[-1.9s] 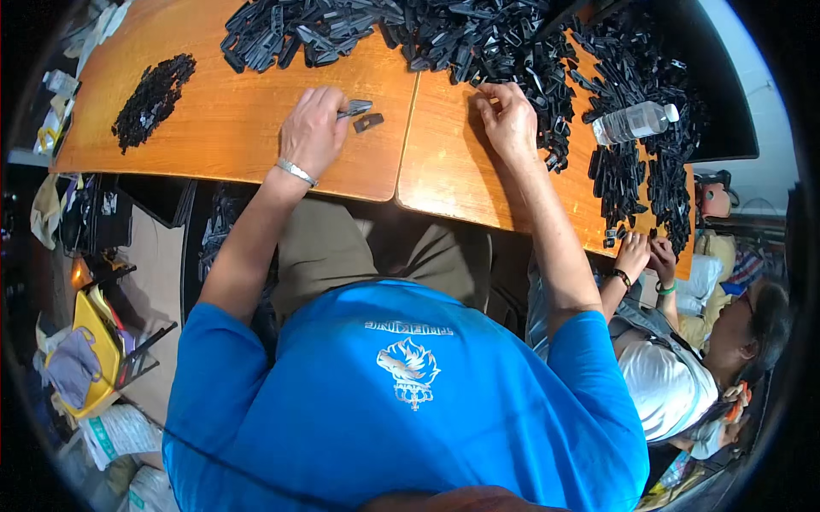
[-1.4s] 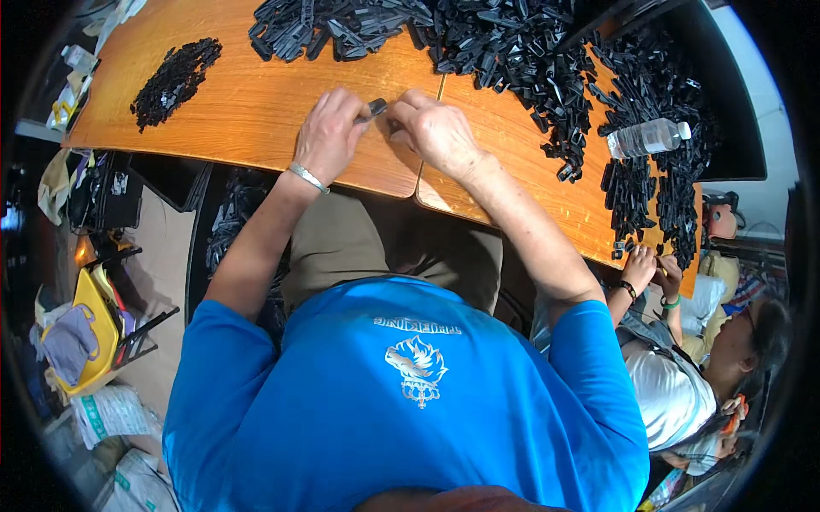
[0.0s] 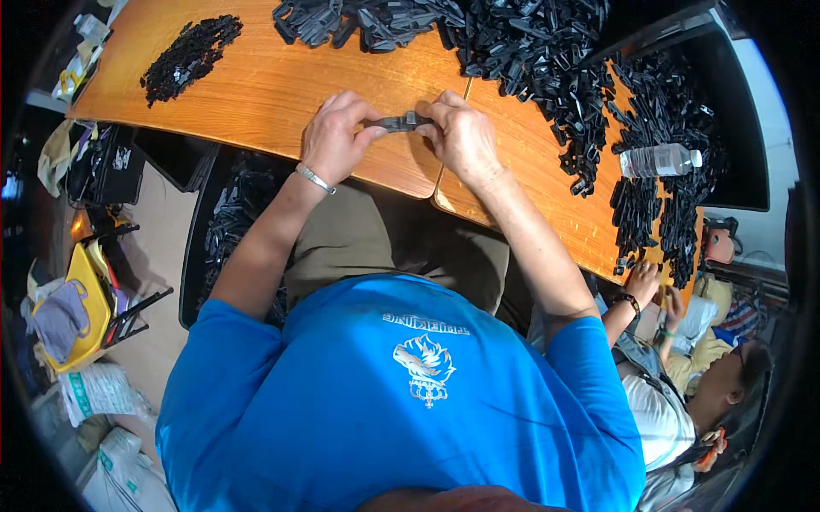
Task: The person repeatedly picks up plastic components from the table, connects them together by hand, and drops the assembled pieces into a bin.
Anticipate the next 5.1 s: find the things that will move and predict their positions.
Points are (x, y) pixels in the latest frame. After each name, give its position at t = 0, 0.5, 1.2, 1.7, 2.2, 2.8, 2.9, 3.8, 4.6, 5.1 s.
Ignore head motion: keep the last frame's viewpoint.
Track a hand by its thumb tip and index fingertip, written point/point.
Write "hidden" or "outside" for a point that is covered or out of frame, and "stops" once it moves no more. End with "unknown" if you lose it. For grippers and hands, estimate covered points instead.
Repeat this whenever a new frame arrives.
small black plastic clip cap: (418, 120) (397, 117) hidden hidden hidden hidden hidden hidden hidden hidden
long black plastic clip body: hidden hidden hidden hidden hidden (352, 58) (356, 62) (331, 125) (335, 119) (348, 136)
small black plastic clip cap: hidden hidden hidden hidden hidden hidden hidden (431, 127) (426, 142) (411, 150)
left hand: (378, 132)/(374, 119) (376, 127)/(371, 118) (258, 288)/(252, 278) (260, 87)/(255, 65) (341, 32)/(323, 6) (367, 69)/(342, 37) (371, 73)/(346, 40) (343, 134)/(336, 93) (341, 134)/(332, 118) (341, 142)/(338, 131)
right hand: (423, 131)/(421, 115) (406, 124)/(398, 108) (379, 132)/(375, 125) (465, 151)/(462, 145) (541, 167)/(542, 160) (539, 125)/(555, 117) (519, 120)/(535, 109) (440, 138)/(436, 117) (437, 154)/(423, 132) (425, 157)/(413, 137)

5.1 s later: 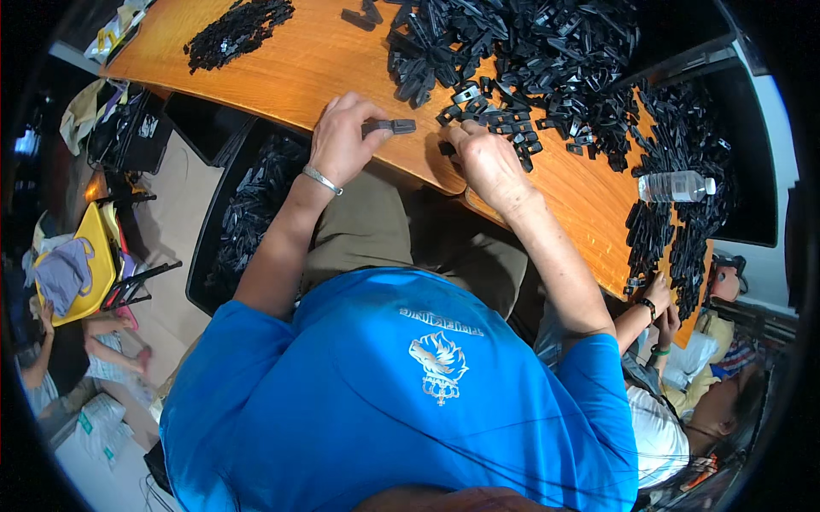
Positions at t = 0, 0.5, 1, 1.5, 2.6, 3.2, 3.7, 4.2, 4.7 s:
long black plastic clip body: (389, 127) (388, 128) (312, 161) hidden hidden hidden hidden hidden hidden
small black plastic clip cap: (447, 148) (417, 125) (326, 161) hidden hidden hidden hidden hidden hidden
long black plastic clip body: hidden hidden hidden (412, 82) (401, 114) (391, 117) (392, 125) (371, 125) hidden
small black plastic clip cap: hidden hidden hidden hidden (441, 130) (420, 140) (419, 121) (384, 126) hidden
left hand: (382, 132)/(380, 121) (382, 136)/(377, 124) (301, 154)/(309, 140) (416, 96)/(413, 78) (392, 124)/(392, 111) (383, 126)/(379, 112) (387, 134)/(385, 119) (369, 136)/(365, 126) (423, 98)/(422, 81)
right hand: (459, 157)/(450, 136) (421, 132)/(418, 116) (399, 151)/(399, 141) (447, 120)/(447, 111) (437, 141)/(460, 142) (430, 146)/(420, 132) (425, 132)/(427, 116) (389, 134)/(394, 126) (465, 97)/(471, 87)

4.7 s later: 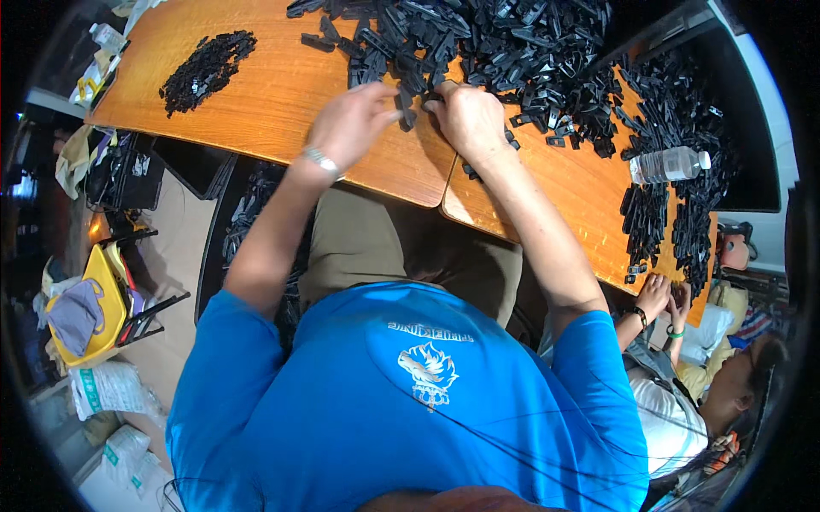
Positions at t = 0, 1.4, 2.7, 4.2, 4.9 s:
long black plastic clip body: (405, 102) (391, 133) hidden hidden hidden
small black plastic clip cap: (433, 99) (417, 126) hidden hidden hidden
long black plastic clip body: hidden hidden (368, 73) (342, 137) (317, 172)
small black plastic clip cap: hidden hidden hidden (366, 128) (333, 175)
left hand: (391, 115)/(389, 97) (383, 141)/(381, 128) (368, 86)/(365, 69) (336, 149)/(331, 140) (294, 178)/(299, 166)
right hand: (436, 106)/(441, 95) (423, 135)/(422, 120) (429, 103)/(426, 96) (378, 136)/(373, 123) (350, 167)/(348, 159)

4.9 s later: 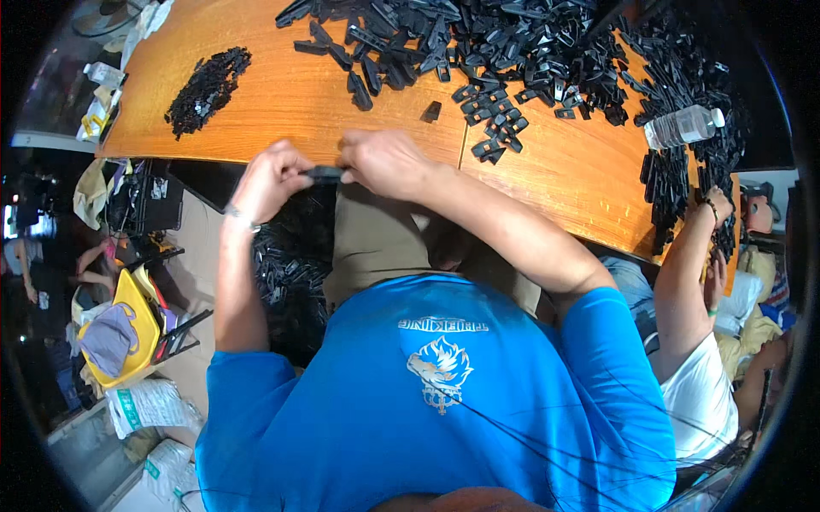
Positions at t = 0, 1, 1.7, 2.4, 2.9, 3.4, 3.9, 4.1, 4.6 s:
long black plastic clip body: hidden (363, 118) (362, 126) (328, 210) hidden hidden hidden hidden hidden
small black plastic clip cap: (432, 111) (415, 134) (384, 118) (342, 206) hidden hidden hidden hidden hidden
long black plastic clip body: hidden hidden hidden hidden (308, 36) (312, 34) (338, 109) (359, 136) (361, 138)
small black plastic clip cap: hidden hidden hidden hidden hidden (480, 150) (478, 148) (459, 125) (419, 126)
left hand: (302, 183)/(305, 170) (354, 116)/(356, 104) (357, 133)/(350, 123) (311, 207)/(307, 193) (364, 218)/(363, 216) (341, 59)/(336, 51) (347, 114)/(331, 84) (356, 139)/(351, 124) (359, 144)/(356, 132)
right hand: (355, 164)/(352, 156) (427, 138)/(418, 118) (390, 124)/(386, 111) (393, 146)/(392, 143) (393, 152)/(391, 147) (493, 149)/(492, 142) (491, 156)/(480, 137) (461, 133)/(457, 121) (425, 140)/(425, 123)

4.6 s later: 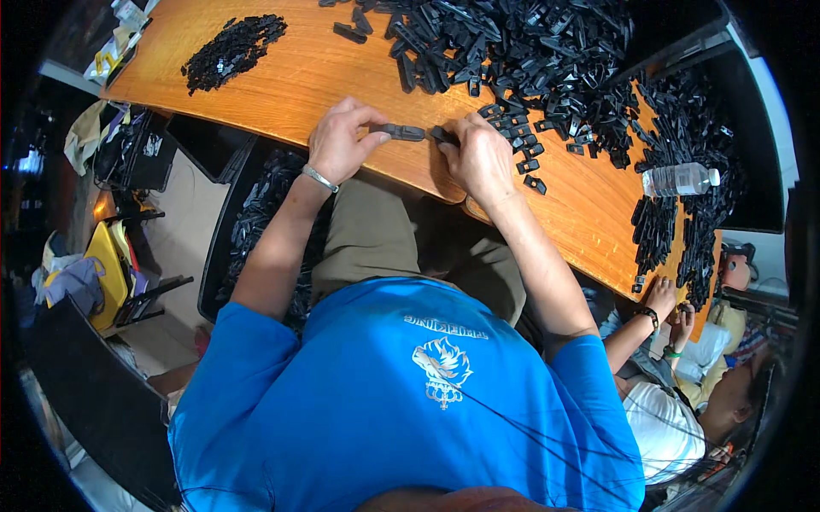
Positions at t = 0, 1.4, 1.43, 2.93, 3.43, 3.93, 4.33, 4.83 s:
long black plastic clip body: (397, 132) (373, 138) stops
long black plastic clip body: hidden (416, 66) (415, 67) (398, 107) (394, 107) (395, 126) stops
small black plastic clip cap: hidden (490, 111) (488, 111) (434, 115) (419, 101) (408, 128) hidden hidden
long black plastic clip body: hidden hidden hidden hidden hidden hidden (428, 79) (384, 78)
small black plastic clip cap: hidden hidden hidden hidden hidden hidden (482, 151) (466, 150)
left hand: (382, 139)/(381, 126) (418, 75)/(402, 63) (418, 76)/(403, 62) (382, 111)/(378, 105) (382, 112)/(381, 104) (385, 114)/(392, 102) (417, 87)/(425, 76) (393, 85)/(388, 54)
right hand: (446, 148)/(450, 132) (500, 131)/(493, 119) (500, 131)/(493, 120) (435, 128)/(438, 112) (424, 108)/(420, 94) (428, 132)/(428, 119) (498, 154)/(485, 138) (473, 156)/(460, 142)

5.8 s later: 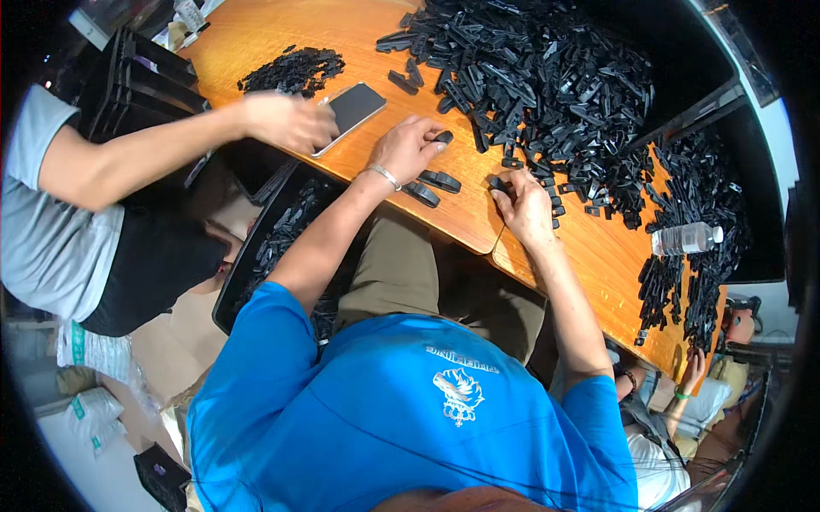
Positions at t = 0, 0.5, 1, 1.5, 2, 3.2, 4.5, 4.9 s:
long black plastic clip body: (438, 138) (438, 149) (437, 154) (436, 152) (450, 190) hidden hidden hidden
small black plastic clip cap: (497, 183) (496, 191) (464, 157) (448, 153) hidden hidden hidden hidden
small black plastic clip cap: hidden hidden hidden hidden hidden (506, 198) (461, 167) hidden
left hand: (439, 148)/(439, 131) (426, 145)/(441, 139) (429, 159)/(430, 150) (432, 157)/(430, 149) (453, 201)/(454, 175) (458, 152)/(446, 148) (447, 175)/(444, 166) (343, 193)/(357, 178)
right hand: (496, 195)/(502, 181) (497, 200)/(498, 183) (463, 169)/(466, 153) (453, 165)/(451, 149) (526, 201)/(529, 195) (507, 206)/(510, 198) (461, 180)/(467, 173) (507, 211)/(508, 202)

